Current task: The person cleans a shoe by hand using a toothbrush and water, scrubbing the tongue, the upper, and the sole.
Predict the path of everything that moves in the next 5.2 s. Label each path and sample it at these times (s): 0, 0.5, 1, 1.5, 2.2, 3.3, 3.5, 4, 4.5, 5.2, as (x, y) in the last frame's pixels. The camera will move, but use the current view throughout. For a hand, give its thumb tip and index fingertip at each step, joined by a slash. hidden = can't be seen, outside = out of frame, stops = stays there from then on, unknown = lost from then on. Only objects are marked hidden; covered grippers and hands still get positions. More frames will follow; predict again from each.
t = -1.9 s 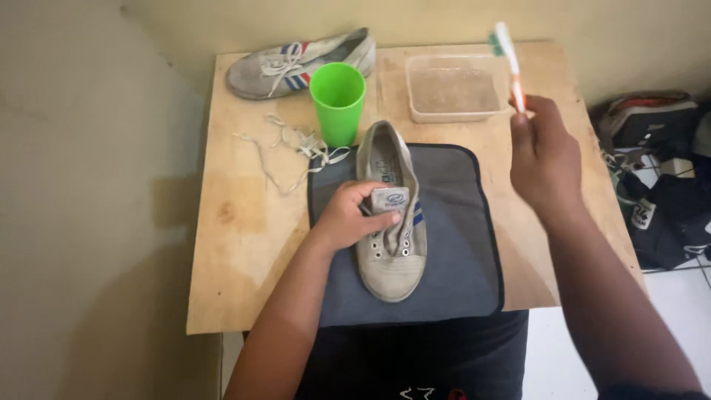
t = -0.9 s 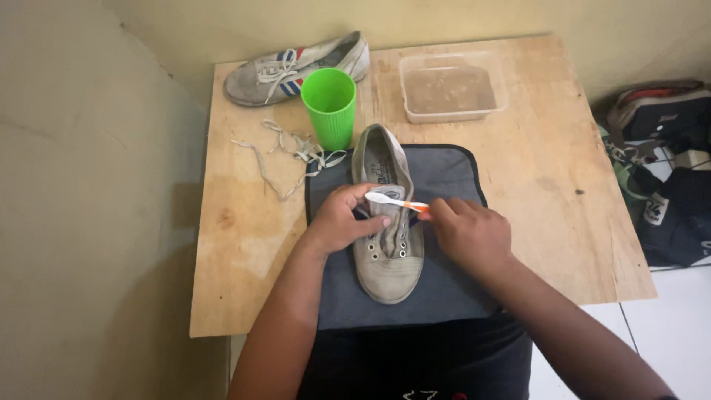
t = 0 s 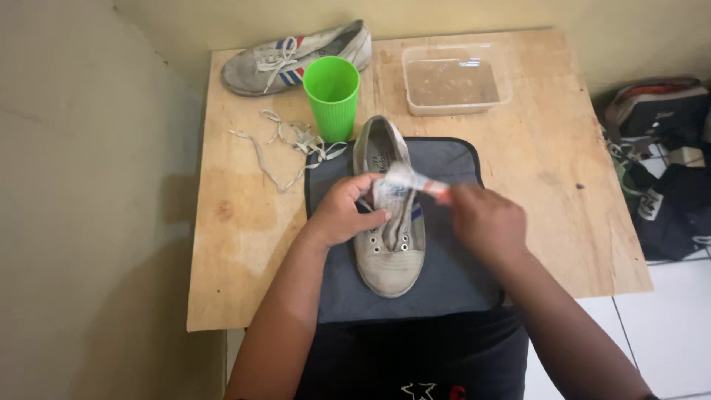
white and orange toothbrush: (438, 191) (452, 182) (438, 193) (429, 198) (422, 201) (430, 209) (437, 199) (425, 212) (433, 197) (431, 205)
left hand: (389, 220)/(394, 185) (377, 214)/(400, 170) (373, 214)/(389, 153) (377, 210)/(390, 150) (377, 212)/(389, 148) (376, 215)/(386, 148) (375, 213)/(384, 153) (374, 217)/(386, 149) stops
right hand: (455, 201)/(458, 204) (464, 197)/(472, 198) (453, 204)/(460, 204) (444, 208)/(452, 209) (432, 209)/(445, 214) (447, 214)/(452, 216) (452, 208)/(460, 215) (439, 218)/(446, 218) (450, 207)/(456, 209) (445, 211)/(452, 214)

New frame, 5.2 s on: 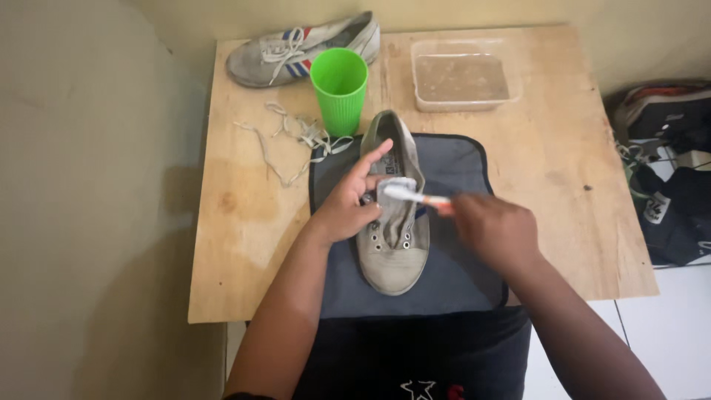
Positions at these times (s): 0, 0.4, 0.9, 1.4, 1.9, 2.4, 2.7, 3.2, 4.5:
white and orange toothbrush: (437, 202) (435, 215) (436, 223) (437, 233) (436, 213) (439, 229) (434, 234) (424, 211) (434, 224)
left hand: (380, 212)/(390, 142) (382, 182)/(385, 144) (383, 176)/(389, 145) (380, 178)/(386, 150) (381, 176)/(386, 147) (379, 178)/(385, 150) (381, 176)/(387, 149) (379, 176)/(388, 147) (379, 210)/(392, 161)
right hand: (451, 209)/(459, 212) (449, 220)/(459, 222) (450, 227)/(459, 231) (444, 237)/(457, 234) (448, 220)/(461, 218) (446, 236)/(460, 233) (441, 240)/(451, 243) (430, 221)/(443, 224) (435, 235)/(445, 234)

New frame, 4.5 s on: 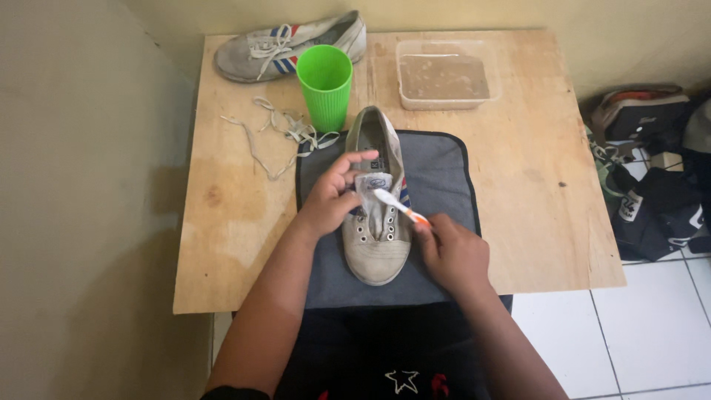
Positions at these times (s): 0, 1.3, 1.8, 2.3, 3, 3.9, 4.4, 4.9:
white and orange toothbrush: (417, 218) (421, 210) (421, 210) (405, 213) (406, 206) (391, 218) (408, 217) (409, 210)
left hand: (363, 203)/(375, 155) (379, 214)/(374, 173) (381, 216)/(371, 172) (380, 211)/(375, 185) (360, 186)/(372, 172) (357, 188)/(368, 166) stops
right hand: (417, 228)/(427, 227) (427, 221)/(421, 202) (427, 222)/(420, 202) (412, 229)/(411, 207) (412, 222)/(409, 202) (399, 235)/(397, 214) (420, 232)/(414, 220) (416, 226)/(413, 206)

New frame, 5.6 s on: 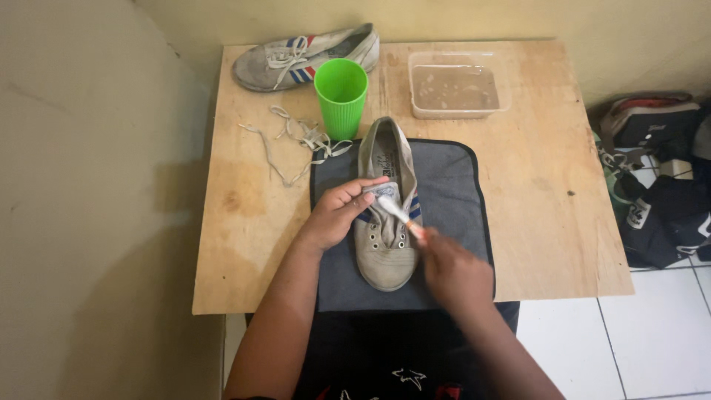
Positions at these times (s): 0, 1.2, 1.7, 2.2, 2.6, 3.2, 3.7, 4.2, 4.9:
white and orange toothbrush: (414, 228) (416, 225) (424, 218) (402, 217) (406, 219) (414, 217) (441, 204) (421, 208) (420, 173)
left hand: (371, 194)/(384, 176) (370, 183)/(386, 185) (368, 182)/(384, 184) (372, 209)/(389, 180) (373, 203)/(386, 183) (373, 202)/(385, 184) (379, 204)/(390, 180) (388, 210)/(386, 190) (392, 211)/(384, 199)
right hand: (422, 244)/(425, 235) (424, 240)/(430, 230) (427, 231)/(431, 222) (407, 230)/(412, 220) (414, 235)/(418, 223) (419, 232)/(423, 223) (444, 217)/(442, 210) (427, 224)/(426, 210) (406, 196)/(409, 190)

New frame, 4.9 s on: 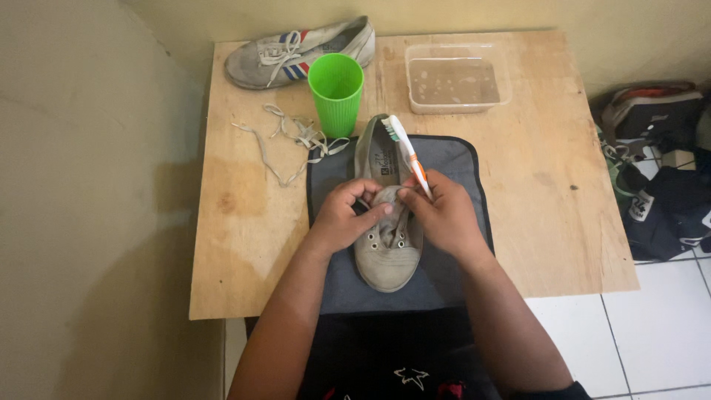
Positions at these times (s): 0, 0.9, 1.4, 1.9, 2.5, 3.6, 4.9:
white and orange toothbrush: (419, 171) (415, 216) (403, 223) (410, 222) (420, 222) (482, 172) (484, 180)
left hand: (390, 210)/(382, 198) (381, 199)/(394, 188) (380, 202)/(393, 190) (379, 205)/(392, 191) (379, 201)/(390, 178) (376, 203)/(389, 172) (374, 186)/(393, 177)
right hand: (405, 194)/(407, 188) (422, 230)/(421, 229) (408, 235)/(414, 235) (415, 235)/(422, 239) (425, 235)/(433, 239) (489, 182)/(494, 177) (377, 206)/(374, 195)

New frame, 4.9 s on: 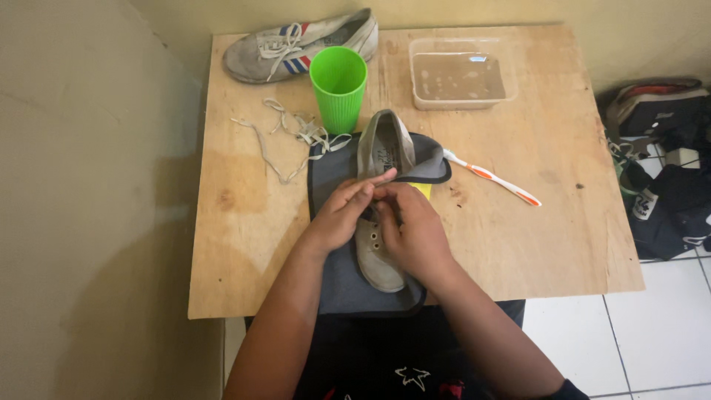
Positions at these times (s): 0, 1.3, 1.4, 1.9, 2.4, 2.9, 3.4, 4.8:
left hand: (378, 184)/(397, 175) (373, 191)/(388, 183) (375, 186)/(394, 181) (375, 182)/(385, 177) (374, 183)/(388, 179) (381, 189)/(389, 185) (377, 190)/(388, 192) (370, 184)/(387, 183)
right hand: (381, 205)/(377, 194) (436, 222)/(448, 187) (412, 223)/(421, 192) (390, 227)/(393, 218) (391, 218)/(391, 208) (389, 212)/(392, 201) (400, 201)/(411, 192) (479, 184)/(483, 179)

